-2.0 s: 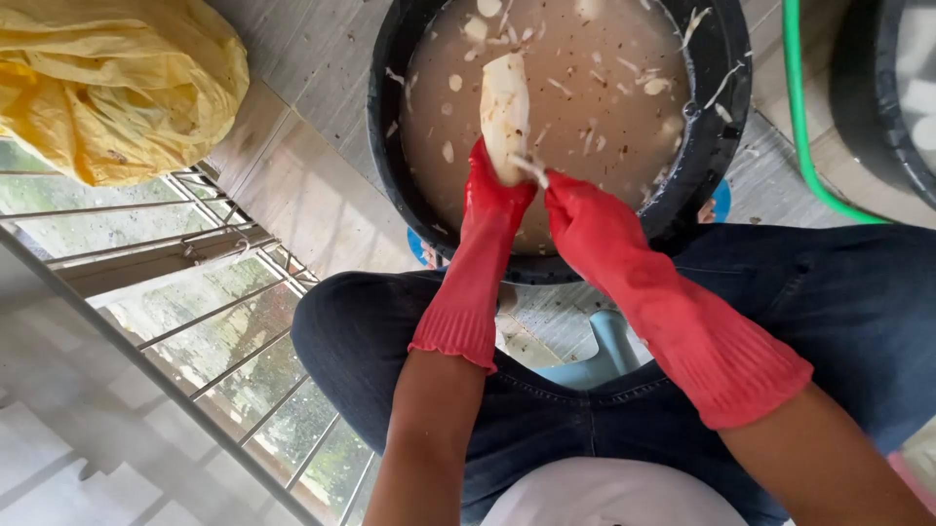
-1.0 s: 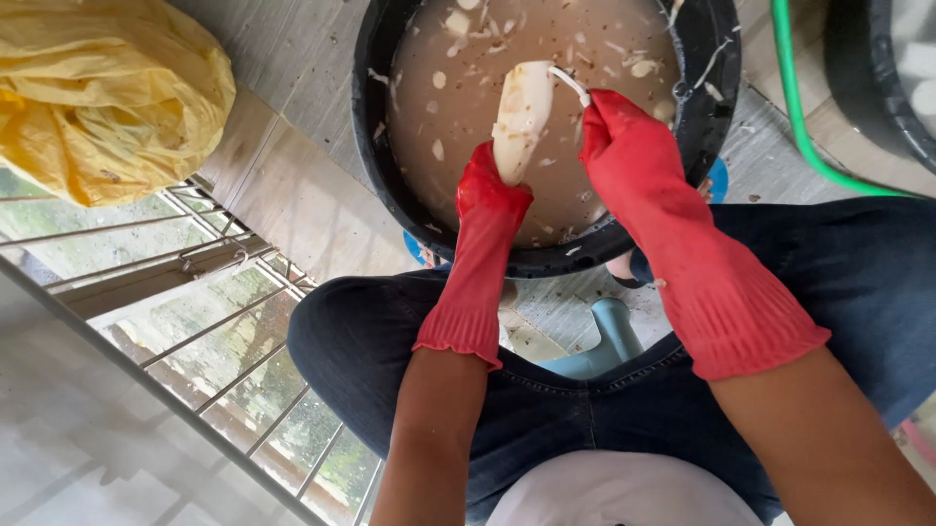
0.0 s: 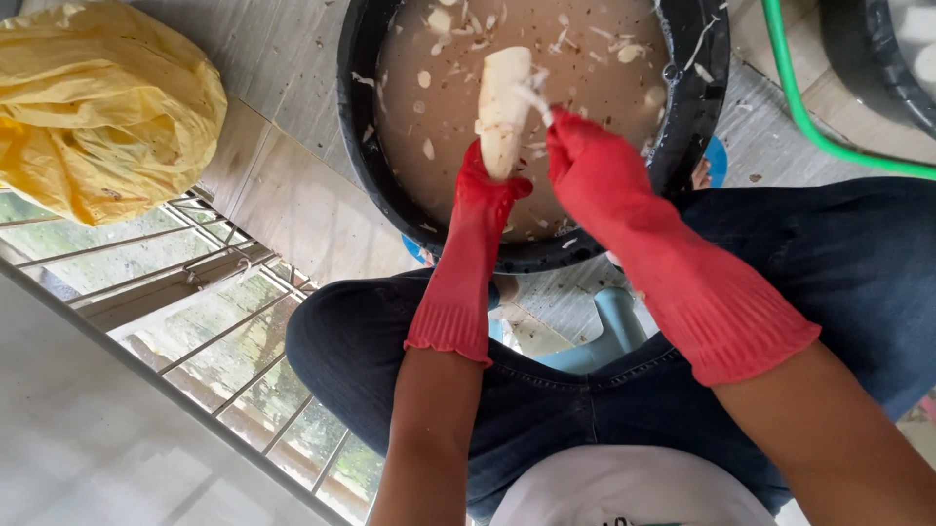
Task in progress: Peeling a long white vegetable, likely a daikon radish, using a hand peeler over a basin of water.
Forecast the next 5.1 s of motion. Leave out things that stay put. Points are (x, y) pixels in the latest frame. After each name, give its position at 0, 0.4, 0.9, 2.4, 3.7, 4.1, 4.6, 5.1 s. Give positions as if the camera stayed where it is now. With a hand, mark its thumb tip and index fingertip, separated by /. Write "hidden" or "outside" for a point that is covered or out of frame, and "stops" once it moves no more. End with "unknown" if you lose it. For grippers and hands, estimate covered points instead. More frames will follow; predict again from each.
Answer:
long white root vegetable: (502, 114) (505, 118) (497, 129) (517, 132) (486, 86) (484, 83) (481, 90) (504, 88)
white hand peeler: (537, 102) (540, 105) (519, 154) (567, 125) (523, 107) (515, 114) (532, 84) (558, 27)
left hand: (527, 186)/(500, 145) (516, 190)/(477, 138) (525, 178)/(489, 137) (540, 149)/(509, 132) (511, 162)/(452, 99) (506, 161)/(449, 95) (525, 155)/(493, 105) (542, 171)/(502, 104)
right hand: (535, 137)/(545, 120) (545, 137)/(559, 121) (525, 182)/(534, 158) (580, 149)/(579, 141) (536, 145)/(536, 117) (535, 153)/(528, 126) (557, 127)/(542, 79) (564, 60)/(572, 46)

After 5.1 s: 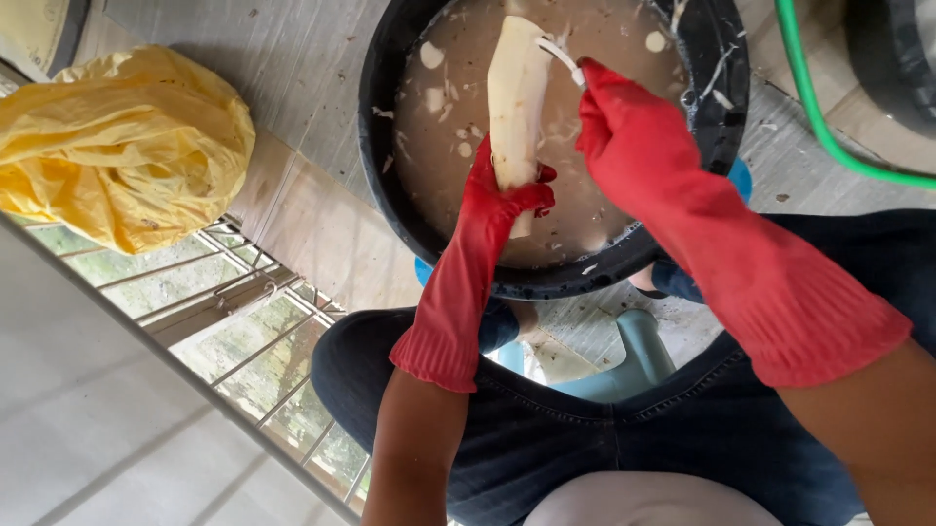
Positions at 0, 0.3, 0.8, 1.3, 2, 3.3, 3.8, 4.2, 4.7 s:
long white root vegetable: (515, 117) (481, 111) (480, 105) (505, 123) (512, 115) (483, 103) (485, 106) (513, 120) (501, 104)
white hand peeler: (566, 61) (521, 152) (531, 118) (559, 77) (553, 91) (523, 175) (541, 134) (557, 103) (552, 117)
left hand: (555, 197)/(514, 131) (535, 182)/(466, 132) (530, 171)/(506, 127) (540, 197)/(531, 173) (542, 199)/(538, 182) (510, 150)/(465, 103) (530, 182)/(474, 99) (544, 205)/(522, 152) (520, 192)/(481, 118)
right hand: (573, 94)/(580, 78) (564, 134)/(558, 101) (570, 163)/(547, 121) (588, 119)/(580, 79) (582, 153)/(569, 98) (557, 206)/(537, 178) (578, 169)/(556, 139) (588, 142)/(579, 109) (585, 156)/(570, 126)

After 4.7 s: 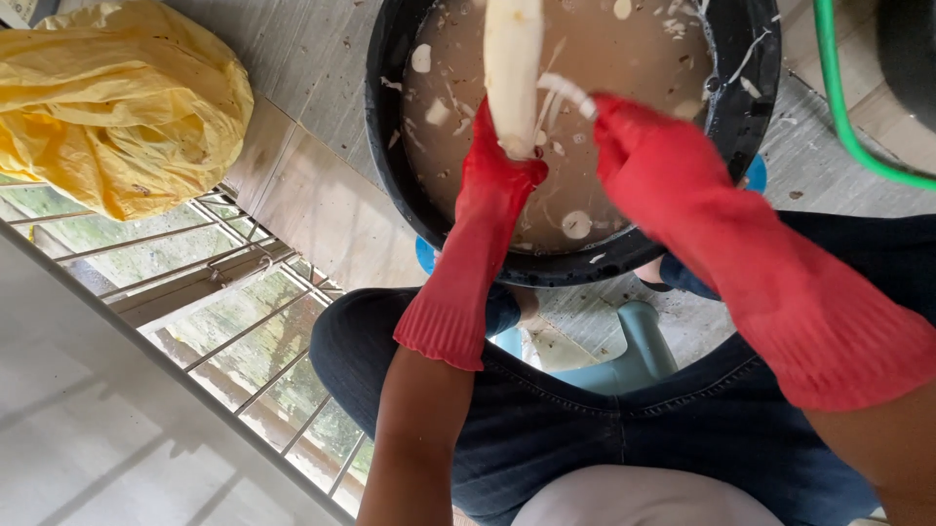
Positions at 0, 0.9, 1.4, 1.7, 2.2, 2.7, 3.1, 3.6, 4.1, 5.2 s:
long white root vegetable: (513, 80) (549, 86) (542, 85) (530, 89) (543, 97) (544, 92) (537, 90) (544, 95) (555, 95) (540, 92)
white hand peeler: (572, 94) (605, 39) (591, 48) (629, 10) (602, 39) (626, 22) (630, 21) (646, 27) (628, 39) (607, 47)
left hand: (529, 174)/(491, 94) (544, 142)/(537, 109) (559, 181)/(533, 116) (559, 189)/(551, 132) (558, 188)/(559, 149) (553, 185)/(533, 141) (532, 176)/(510, 129) (529, 180)/(506, 127) (532, 179)/(515, 125) (547, 186)/(524, 119)
right hand: (605, 137)/(589, 105) (625, 115)/(628, 51) (619, 116)/(609, 50) (656, 65)/(649, 20) (633, 96)/(623, 49) (654, 84)/(647, 41) (656, 76)/(640, 50) (671, 77)/(646, 72) (660, 91)/(640, 58) (632, 111)/(625, 60)

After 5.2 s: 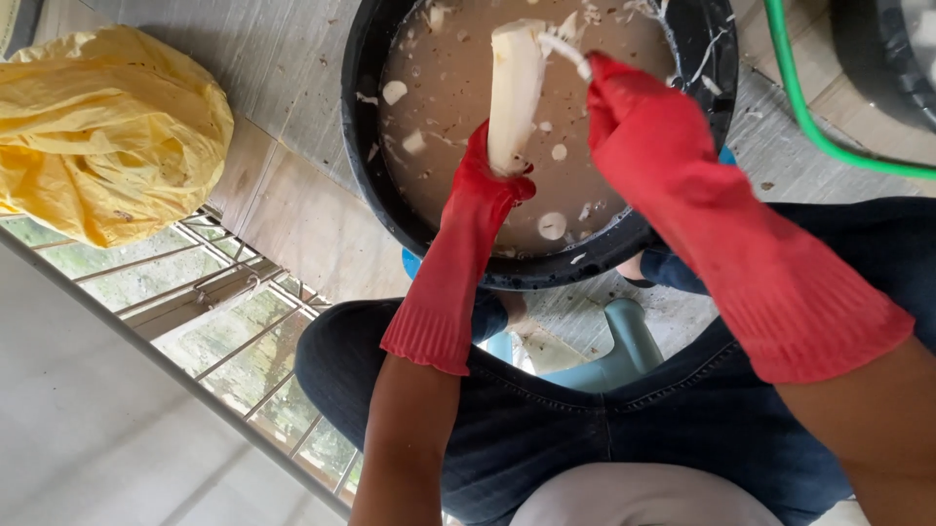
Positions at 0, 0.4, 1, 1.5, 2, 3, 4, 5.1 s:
long white root vegetable: (513, 99) (479, 89) (467, 97) (477, 136) (522, 141) (514, 83) (483, 56) (477, 52)
white hand peeler: (570, 54) (531, 128) (503, 173) (538, 167) (561, 162) (570, 25) (532, 71) (512, 117)
left hand: (525, 191)/(500, 127) (519, 160)/(506, 120) (517, 166)/(452, 97) (487, 189)/(454, 147) (529, 200)/(506, 169) (533, 175)/(503, 131) (509, 152)/(456, 66) (504, 125)/(501, 109)
right hand: (598, 115)/(589, 66) (542, 174)/(540, 176) (534, 202)/(514, 189) (582, 177)/(587, 201) (564, 150)/(563, 166) (606, 79)/(597, 32) (556, 117)/(555, 91) (555, 162)/(533, 119)

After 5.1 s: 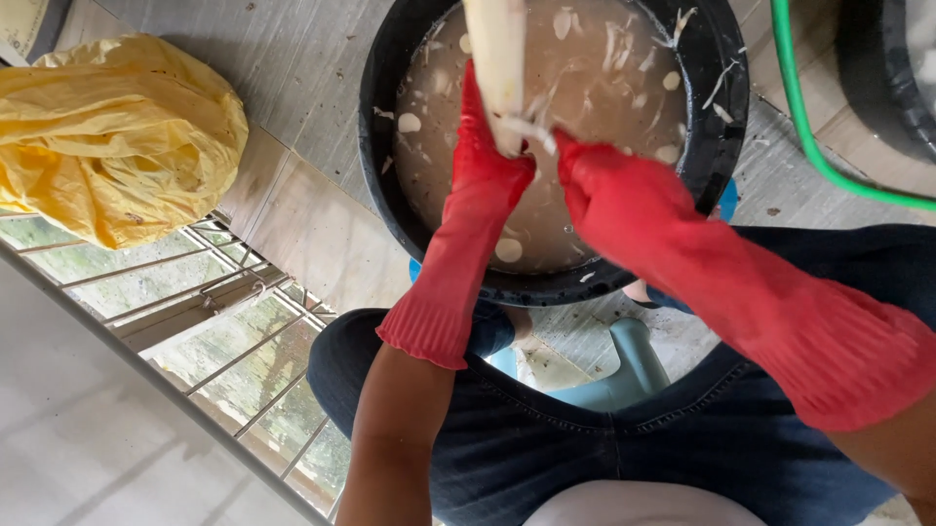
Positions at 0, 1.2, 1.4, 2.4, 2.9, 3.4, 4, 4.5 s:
long white root vegetable: (499, 70) (501, 69) (525, 76) (492, 70) (539, 87) (500, 82) (483, 70) (539, 93)
white hand peeler: (535, 133) (570, 84) (607, 38) (531, 161) (599, 48) (565, 100) (601, 53) (594, 52)
left hand: (521, 141)/(519, 126) (501, 113)/(511, 103) (510, 92)/(539, 119) (517, 148)/(483, 78) (545, 180)/(538, 109) (534, 169)/(506, 110) (509, 156)/(516, 79) (520, 109)/(551, 144)
right hand: (576, 178)/(555, 136) (608, 137)/(587, 98) (629, 94)/(631, 46) (576, 200)/(552, 162) (621, 105)/(610, 72) (600, 147)/(583, 117) (640, 122)/(611, 81) (620, 116)/(608, 71)

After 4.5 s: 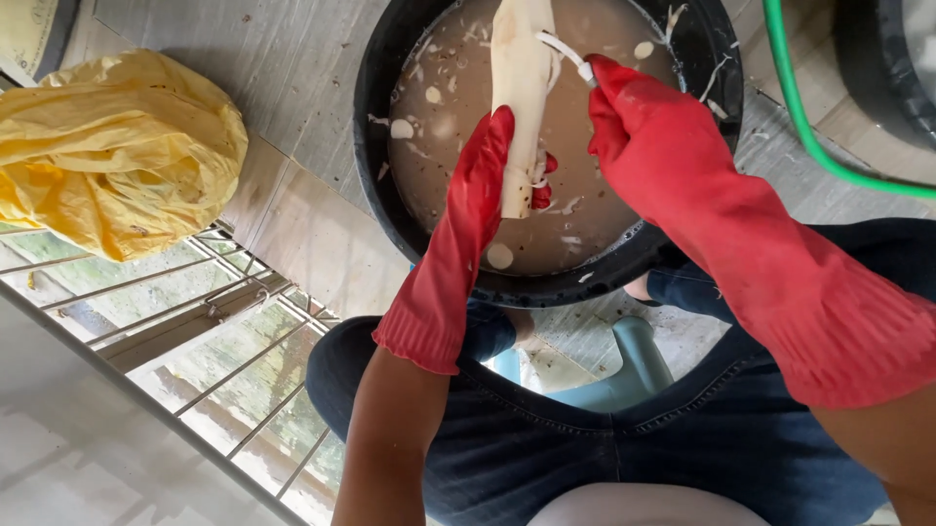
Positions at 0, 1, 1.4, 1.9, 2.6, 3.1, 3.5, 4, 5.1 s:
long white root vegetable: (521, 96) (456, 94) (454, 82) (442, 80) (472, 147) (481, 105) (421, 124) (370, 105) (366, 104)
white hand peeler: (569, 54) (519, 142) (506, 186) (500, 183) (596, 141) (550, 94) (521, 139) (509, 185) (503, 101)
left hand: (502, 113)/(536, 146) (433, 101)/(483, 120) (435, 104)/(454, 88) (438, 98)/(450, 92) (496, 180)/(479, 182) (506, 154)/(516, 112) (435, 104)/(429, 83) (390, 81)/(353, 61) (375, 90)/(352, 52)
right hand: (598, 117)/(585, 72) (563, 182)/(536, 153) (549, 223)/(522, 169) (549, 222)/(514, 177) (595, 163)/(599, 146) (577, 107)/(574, 114) (571, 170)/(557, 129) (539, 195)/(529, 174) (536, 130)/(534, 89)

